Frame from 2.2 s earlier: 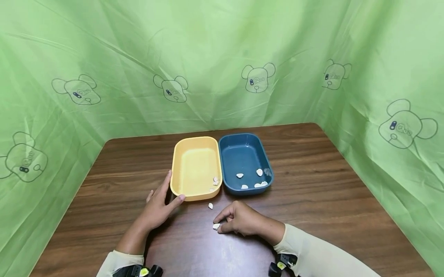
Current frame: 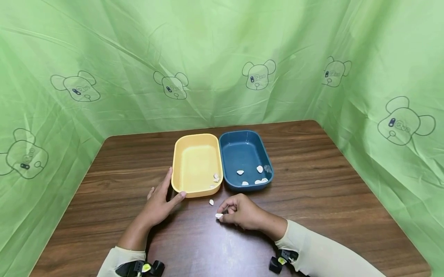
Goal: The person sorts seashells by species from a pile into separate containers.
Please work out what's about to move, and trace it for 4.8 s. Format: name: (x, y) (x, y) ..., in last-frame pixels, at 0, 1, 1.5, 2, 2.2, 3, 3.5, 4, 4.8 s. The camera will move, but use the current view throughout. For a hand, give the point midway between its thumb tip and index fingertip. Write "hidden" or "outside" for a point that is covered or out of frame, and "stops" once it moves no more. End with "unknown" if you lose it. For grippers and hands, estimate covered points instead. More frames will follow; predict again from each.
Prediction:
larger white seashell: (219, 216) (213, 190) (208, 173) (205, 167) (214, 183) stops
right hand: (218, 221) (212, 194) (206, 176) (202, 166) (203, 165) (207, 186) (208, 212) (210, 218) (209, 211)

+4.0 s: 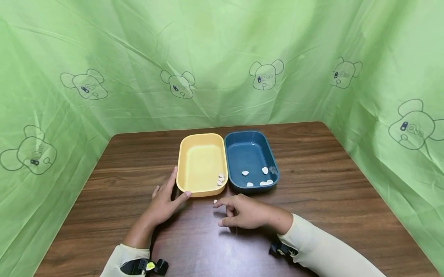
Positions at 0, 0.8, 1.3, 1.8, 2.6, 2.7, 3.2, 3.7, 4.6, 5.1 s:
small white seashell: (216, 202) (216, 202) (216, 202) (216, 202) (217, 204) (216, 204) (216, 206) (214, 209) (212, 186) (211, 178)
right hand: (215, 218) (213, 212) (213, 208) (212, 208) (213, 207) (213, 207) (213, 208) (210, 213) (206, 189) (207, 179)

